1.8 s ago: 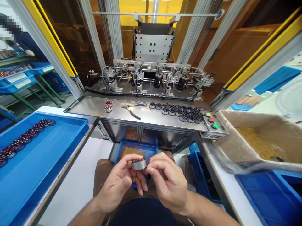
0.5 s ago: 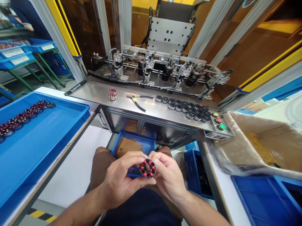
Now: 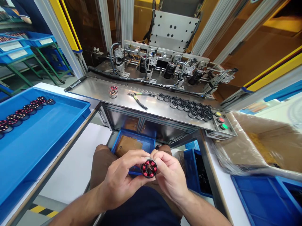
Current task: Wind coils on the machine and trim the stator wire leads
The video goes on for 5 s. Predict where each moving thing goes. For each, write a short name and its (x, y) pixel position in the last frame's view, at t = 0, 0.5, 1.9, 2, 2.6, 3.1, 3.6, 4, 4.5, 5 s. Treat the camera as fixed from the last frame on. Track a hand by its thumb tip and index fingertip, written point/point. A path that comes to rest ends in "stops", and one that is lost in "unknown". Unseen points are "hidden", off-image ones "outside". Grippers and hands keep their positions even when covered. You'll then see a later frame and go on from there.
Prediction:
stator with red wire coils: (149, 168) (152, 171) (153, 166) (155, 167) (159, 163) (159, 160) (162, 167) (165, 169) (153, 152) (157, 161)
left hand: (148, 177)/(148, 162) (149, 187)/(149, 162) (148, 184)/(141, 164) (140, 182)/(138, 162) (151, 177)/(144, 160) (157, 169)/(161, 159) (158, 161)/(173, 173) (164, 184)/(162, 155) (155, 166)/(150, 147) (158, 180)/(157, 156)
right hand: (157, 160)/(155, 168) (165, 173)/(161, 175) (165, 166)/(163, 169) (167, 163)/(164, 168) (175, 161)/(172, 167) (180, 163)/(176, 170) (181, 167)/(179, 172) (181, 161)/(178, 168) (162, 164)/(162, 179) (177, 170)/(151, 173)

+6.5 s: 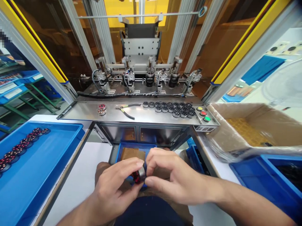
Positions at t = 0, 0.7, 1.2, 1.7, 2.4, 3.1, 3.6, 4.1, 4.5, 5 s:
stator with red wire coils: (139, 175) (102, 160) (96, 164) (113, 157) (123, 162) (122, 165) (122, 164) (123, 167) (125, 167) (126, 162)
green and black cutting pliers: (125, 110) (125, 110) (128, 111) (149, 176) (144, 181) (144, 184) (142, 181) (142, 180) (142, 179) (152, 178)
left hand: (137, 180)/(142, 166) (105, 166)/(101, 154) (95, 166)/(94, 160) (115, 162)/(114, 149) (126, 168)/(124, 154) (120, 168)/(120, 161) (121, 167)/(121, 161) (121, 172)/(122, 166) (123, 173)/(125, 166) (122, 169)/(125, 160)
right hand: (148, 182)/(153, 180) (124, 118)/(124, 107) (128, 115)/(127, 110) (148, 196)/(143, 169) (146, 192)/(135, 170) (148, 195)/(133, 170) (146, 191)/(131, 169) (145, 190)/(132, 166) (146, 187)/(133, 166) (157, 189)/(143, 168)

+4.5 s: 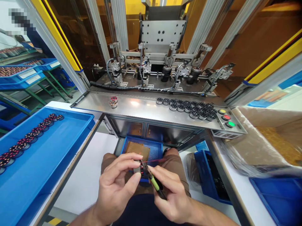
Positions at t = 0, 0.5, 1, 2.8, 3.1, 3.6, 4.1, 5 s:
stator with red wire coils: (139, 168) (138, 161) (139, 164) (123, 169) (120, 168) (45, 141) (53, 122) hidden
green and black cutting pliers: (154, 181) (166, 182) (163, 189) (174, 178) (157, 142) (141, 106) (133, 103) (133, 102)
left hand: (135, 173)/(140, 168) (133, 168)/(139, 161) (132, 169)/(137, 161) (116, 177)/(121, 143) (113, 178)/(119, 145) (51, 141)/(45, 135) (58, 119)/(53, 118) (115, 100)/(113, 98)
right hand: (158, 190)/(146, 167) (169, 195)/(157, 170) (176, 218)/(158, 179) (176, 195)/(166, 171) unknown

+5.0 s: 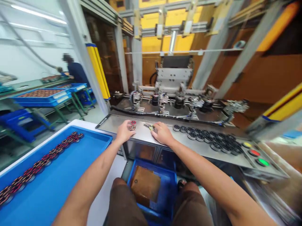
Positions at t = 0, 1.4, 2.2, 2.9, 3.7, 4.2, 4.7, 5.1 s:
green and black cutting pliers: (152, 128) (158, 134) stops
stator with copper wire coils: (131, 127) (165, 212) (172, 213) (176, 221) (171, 215) (172, 219) (174, 223) (170, 218)
left hand: (135, 125)/(133, 122) (168, 219)/(156, 199) outside/(162, 187) outside/(168, 200) outside/(176, 206) outside/(175, 207) outside/(178, 213) outside/(175, 207)
right hand: (150, 131)/(152, 128) outside (184, 220)/outside outside outside (187, 205)/(186, 217) (186, 202)/(187, 214) outside

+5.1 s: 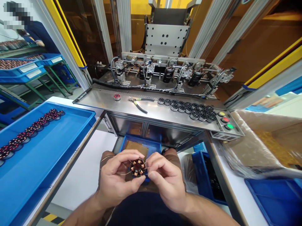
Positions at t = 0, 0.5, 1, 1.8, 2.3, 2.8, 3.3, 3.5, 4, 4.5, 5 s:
stator with copper wire coils: (138, 168) (140, 172) (139, 175) (147, 181) (144, 175) (144, 170) (148, 164) (149, 167) (152, 174) (151, 167) (151, 171)
left hand: (144, 176)/(140, 159) (143, 180)/(143, 162) (141, 183)/(143, 164) (152, 196)/(154, 173) (152, 186)/(144, 164) (155, 193)/(140, 155) (137, 174)/(148, 159) (134, 177)/(144, 166) (144, 177)/(152, 172) (150, 180)/(144, 161) (147, 179)/(144, 162)
right hand: (150, 174)/(151, 178) (155, 170)/(154, 177) (152, 177)/(150, 179) (156, 205)/(152, 191) (162, 183)/(157, 180) (159, 174)/(154, 176) (161, 167)/(157, 172) (162, 163)/(159, 169) (167, 176)/(161, 176) (160, 160)/(160, 172) (162, 162)/(160, 172)

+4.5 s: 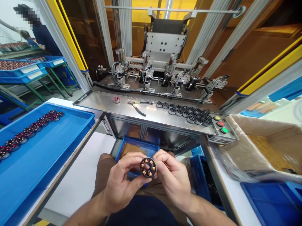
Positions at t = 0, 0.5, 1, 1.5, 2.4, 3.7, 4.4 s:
stator with copper wire coils: (148, 167) (147, 171) (150, 172) (150, 172) (150, 175) (150, 169) (151, 162)
left hand: (146, 180)/(140, 161) (144, 180)/(140, 162) (147, 176)/(150, 166) (146, 176)/(148, 165) (147, 168)/(159, 181) (148, 157)/(163, 182) (153, 175)/(148, 159)
right hand: (156, 161)/(156, 172) (157, 162)/(156, 172) (165, 176)/(163, 174) (160, 179)/(157, 171) (161, 174)/(159, 177) (164, 164)/(162, 170) (162, 158)/(162, 163)

